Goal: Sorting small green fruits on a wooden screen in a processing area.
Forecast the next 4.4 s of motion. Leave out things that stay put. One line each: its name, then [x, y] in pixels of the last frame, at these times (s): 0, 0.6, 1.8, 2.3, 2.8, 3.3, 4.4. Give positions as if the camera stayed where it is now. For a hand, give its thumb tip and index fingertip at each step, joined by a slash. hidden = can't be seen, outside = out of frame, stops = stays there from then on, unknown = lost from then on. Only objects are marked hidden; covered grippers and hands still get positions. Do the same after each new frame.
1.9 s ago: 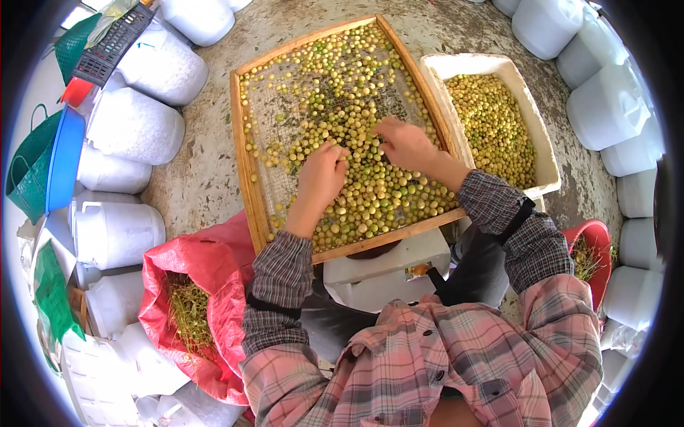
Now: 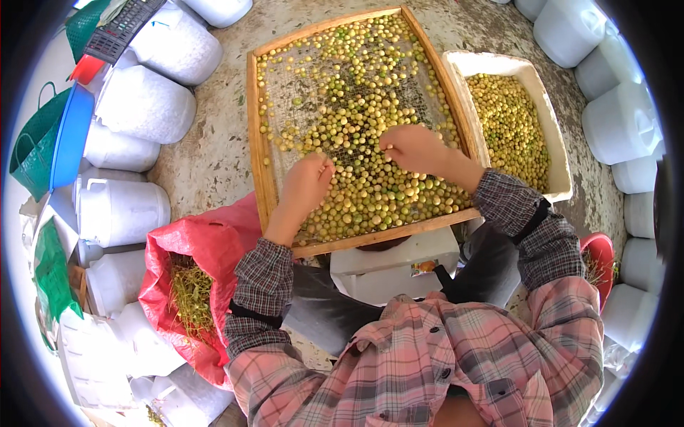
left hand: [330, 171]/[326, 173] [325, 173]/[328, 171] [326, 184]/[335, 182] [155, 301]/[143, 300] [330, 130]/[326, 121] [364, 192]/[369, 176] [253, 145]/[254, 158]
right hand: [391, 156]/[389, 153] [374, 169]/[371, 163] [355, 223]/[340, 218] [379, 144]/[375, 130] [404, 142]/[397, 126] [407, 183]/[402, 175] [440, 102]/[452, 114]

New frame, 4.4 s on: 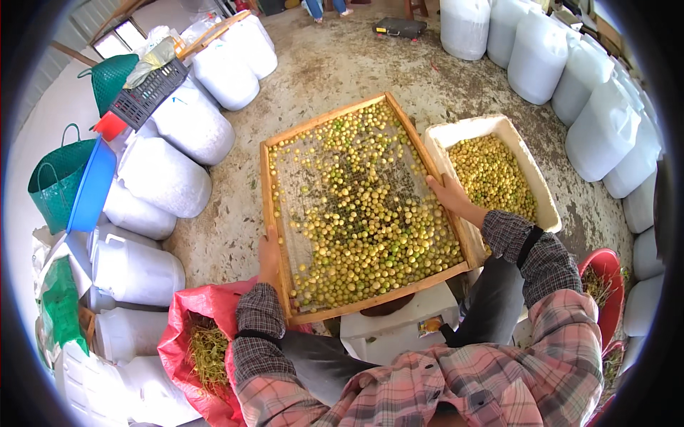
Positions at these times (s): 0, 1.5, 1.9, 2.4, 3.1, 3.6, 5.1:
left hand: [269, 227]/[269, 238] [292, 208]/[283, 200] [359, 179]/[356, 171] [333, 166]/[338, 164] [346, 165]/[351, 162] [322, 164]/[324, 163] [235, 238]/[228, 231]
right hand: [426, 177]/[439, 185] [422, 168]/[428, 156] [367, 163]/[363, 163] [371, 145]/[366, 146] [379, 133]/[379, 132] [376, 118]/[376, 122] [361, 149]/[362, 149]

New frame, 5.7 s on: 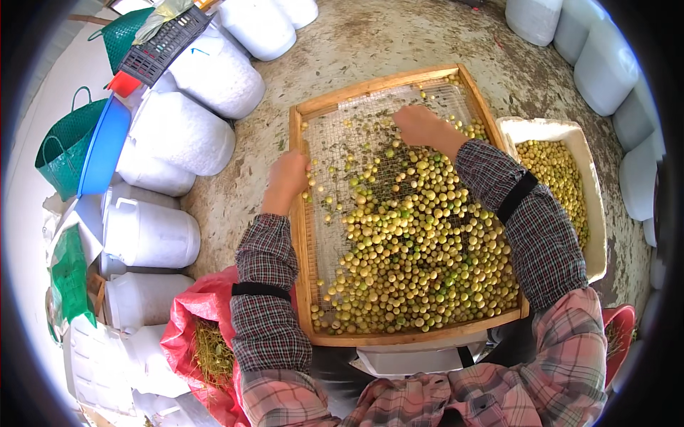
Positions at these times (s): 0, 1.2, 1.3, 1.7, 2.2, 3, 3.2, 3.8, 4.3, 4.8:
handful of dark green fruits: hidden hidden hidden hidden hidden hidden hidden hidden [477, 182] [494, 181]
left hand: [299, 173]/[305, 170] [423, 123]/[429, 123] [423, 124]/[429, 121] [417, 131]/[419, 131] [419, 199]/[421, 201] [418, 170]/[420, 169] [434, 178]/[438, 170] [418, 168]/[418, 167] [421, 196]/[423, 189] [436, 203]/[432, 195]
right hand: [409, 131]/[409, 129] [466, 113]/[462, 110] [459, 117]/[458, 118] [451, 134]/[453, 130] [465, 162]/[459, 154] [475, 163]/[474, 158] [461, 173]/[458, 167] [466, 191]/[452, 179] [461, 173]/[460, 177] [461, 215]/[448, 204]

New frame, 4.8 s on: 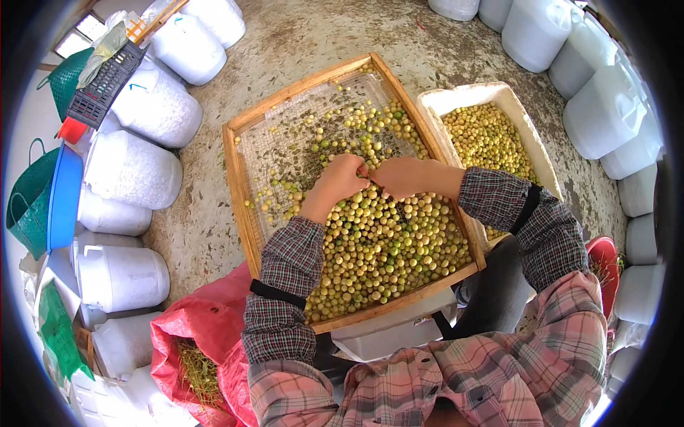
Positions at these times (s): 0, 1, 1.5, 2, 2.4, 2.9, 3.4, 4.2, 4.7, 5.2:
handful of dark green fruits: [415, 150] [449, 139] [460, 149] [443, 141] [432, 157] [432, 155] [417, 148] [391, 137] [372, 233] [566, 251]
left hand: [367, 184]/[363, 178] [393, 113]/[399, 111] [398, 118]/[399, 108] [387, 131]/[382, 128] [407, 131]/[410, 128] [356, 132]/[354, 129] [328, 108]/[329, 101] [320, 210]/[317, 207] [330, 196]/[334, 191] [311, 206]/[302, 223]
right hand: [395, 189]/[381, 183] [436, 118]/[438, 135] [448, 128]/[448, 145] [429, 120]/[432, 139] [419, 135]/[419, 154] [415, 137]/[417, 154] [373, 112]/[375, 113] [379, 125]/[377, 136] [366, 202]/[356, 222] [572, 229]/[565, 234]

